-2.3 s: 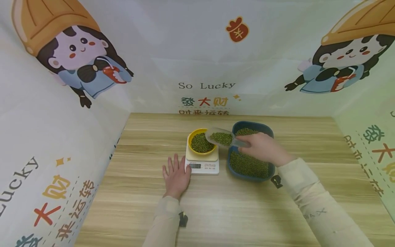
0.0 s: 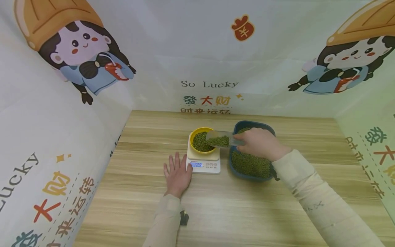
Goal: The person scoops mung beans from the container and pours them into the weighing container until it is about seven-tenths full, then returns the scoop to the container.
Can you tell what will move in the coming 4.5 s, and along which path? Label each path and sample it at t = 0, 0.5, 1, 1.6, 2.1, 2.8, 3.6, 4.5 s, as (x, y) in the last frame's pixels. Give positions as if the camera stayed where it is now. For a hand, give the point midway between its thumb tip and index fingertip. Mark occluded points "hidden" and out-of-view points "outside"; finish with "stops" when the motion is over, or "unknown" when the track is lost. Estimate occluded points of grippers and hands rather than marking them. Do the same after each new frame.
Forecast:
clear plastic scoop: (223, 139) (223, 138) (219, 137) (216, 135) (214, 132) (219, 133) (238, 138) (259, 162)
right hand: (227, 142) (227, 141) (224, 139) (220, 138) (220, 139) (225, 142) (243, 147) (258, 161)

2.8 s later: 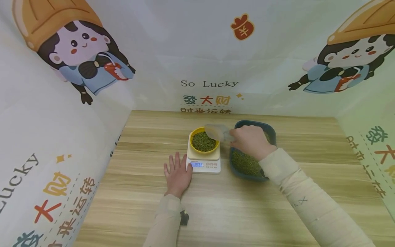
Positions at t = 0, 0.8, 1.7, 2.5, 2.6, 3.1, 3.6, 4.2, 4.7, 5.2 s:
clear plastic scoop: (219, 133) (238, 138) (259, 161) (264, 160) (263, 158) (260, 151) (255, 145) (250, 140) (247, 139) (244, 142)
right hand: (225, 141) (243, 147) (259, 161) (265, 163) (265, 163) (259, 154) (253, 149) (247, 149) (242, 153) (239, 154)

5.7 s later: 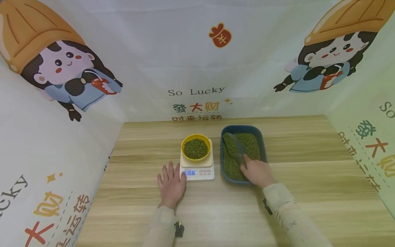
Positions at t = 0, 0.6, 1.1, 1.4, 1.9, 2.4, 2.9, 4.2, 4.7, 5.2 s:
clear plastic scoop: (235, 146) (235, 144) (236, 143) (237, 141) (237, 139) (237, 138) (237, 136) (236, 142) (232, 139) (226, 145)
right hand: (235, 156) (235, 155) (235, 153) (236, 153) (236, 152) (236, 151) (236, 150) (235, 154) (235, 149) (230, 149)

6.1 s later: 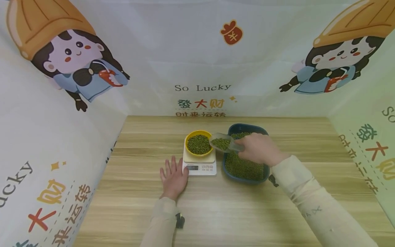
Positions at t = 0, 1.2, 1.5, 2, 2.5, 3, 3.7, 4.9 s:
clear plastic scoop: (225, 143) (223, 139) (223, 138) (221, 137) (219, 138) (217, 135) (213, 132) hidden
right hand: (229, 146) (228, 142) (228, 143) (226, 143) (227, 144) (223, 140) (220, 138) unknown

